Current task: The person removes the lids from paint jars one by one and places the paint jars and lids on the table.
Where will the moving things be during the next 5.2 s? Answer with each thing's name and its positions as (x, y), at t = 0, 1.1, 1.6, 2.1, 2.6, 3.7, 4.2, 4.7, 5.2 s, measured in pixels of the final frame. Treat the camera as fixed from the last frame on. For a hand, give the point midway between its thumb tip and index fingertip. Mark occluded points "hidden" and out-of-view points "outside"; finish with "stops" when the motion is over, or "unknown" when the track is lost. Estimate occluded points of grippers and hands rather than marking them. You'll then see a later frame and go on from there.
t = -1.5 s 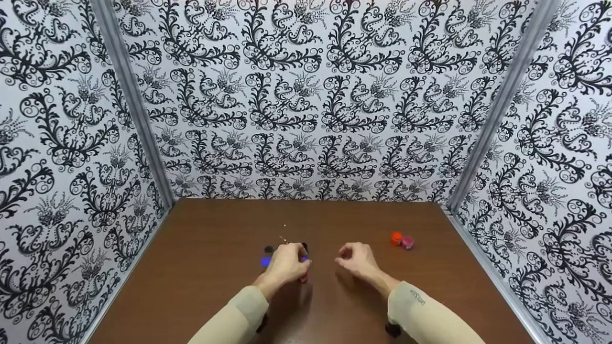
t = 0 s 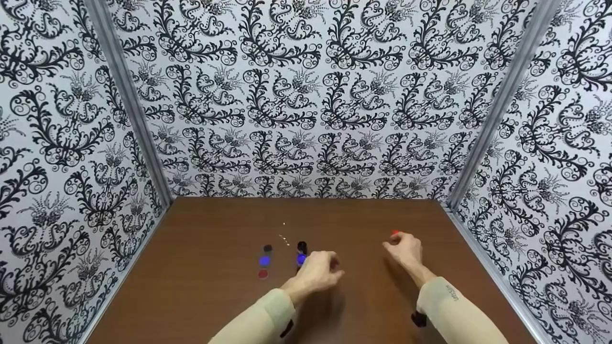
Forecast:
small magenta paint jar: hidden (408, 241) (407, 241) (407, 241) (409, 241) (404, 240) (393, 234) (375, 236) (360, 241)
round magenta jar lid: hidden (409, 237) (408, 237) (408, 237) (410, 238) (404, 236) (391, 230) (373, 232) (359, 237)
left hand: (343, 273) (357, 283) (356, 285) (359, 287) (361, 287) (358, 283) (354, 273) (351, 265) (345, 259)
right hand: (389, 245) (413, 241) (410, 244) (409, 244) (411, 244) (402, 242) (391, 237) (373, 240) (358, 244)

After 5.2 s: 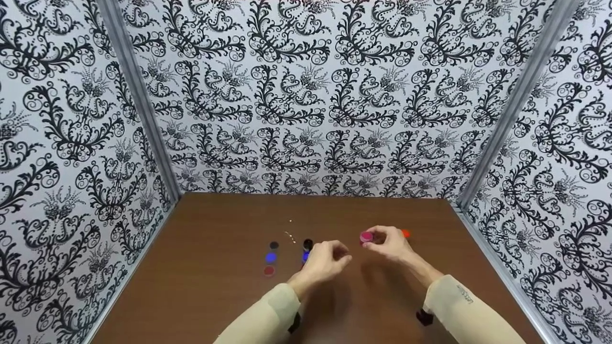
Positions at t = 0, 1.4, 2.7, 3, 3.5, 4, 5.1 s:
small magenta paint jar: (367, 241) (345, 251) (344, 250) (343, 249) stops
round magenta jar lid: (366, 236) (344, 248) (342, 247) (340, 246) stops
left hand: (352, 258) (349, 252) (347, 251) (346, 250) (344, 246) stops
right hand: (365, 243) (345, 257) (342, 257) (340, 255) (338, 249) stops

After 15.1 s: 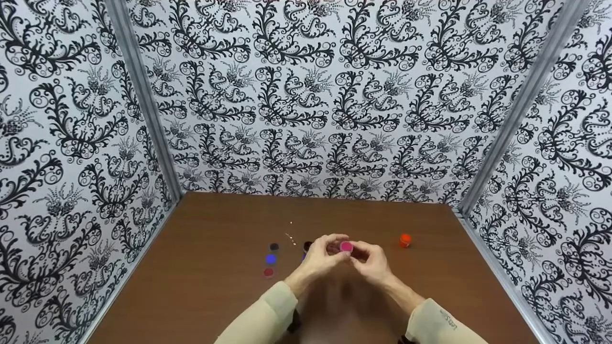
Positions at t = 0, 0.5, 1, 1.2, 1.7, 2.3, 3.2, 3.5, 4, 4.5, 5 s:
small magenta paint jar: (348, 250) (350, 251) (349, 250) (349, 250) (355, 246) (363, 238) (367, 247) (365, 251) stops
left hand: (352, 250) (352, 252) (351, 251) (351, 251) (348, 245) (344, 244) (341, 257) (341, 263) (338, 261) (337, 259) (346, 256)
right hand: (346, 255) (347, 254) (346, 253) (347, 253) (353, 249) (362, 242) (367, 252) (365, 256) (364, 257) (364, 257) (371, 253)

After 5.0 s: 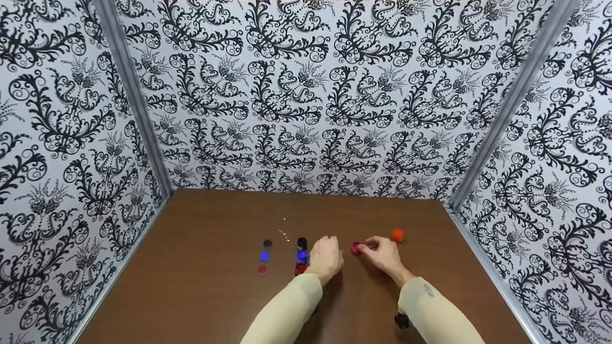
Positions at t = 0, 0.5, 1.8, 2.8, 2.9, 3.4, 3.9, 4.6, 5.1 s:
small orange paint jar with lid: (398, 235) (398, 235) (397, 234) (397, 234) (397, 234) (399, 231) (394, 232) (375, 228) (354, 238)
left hand: (340, 252) (354, 254) (378, 277) (369, 274) (367, 272) (366, 264) (361, 258) (348, 250) (341, 241)
right hand: (365, 249) (388, 244) (400, 240) (398, 239) (398, 239) (400, 236) (394, 236) (374, 233) (354, 244)

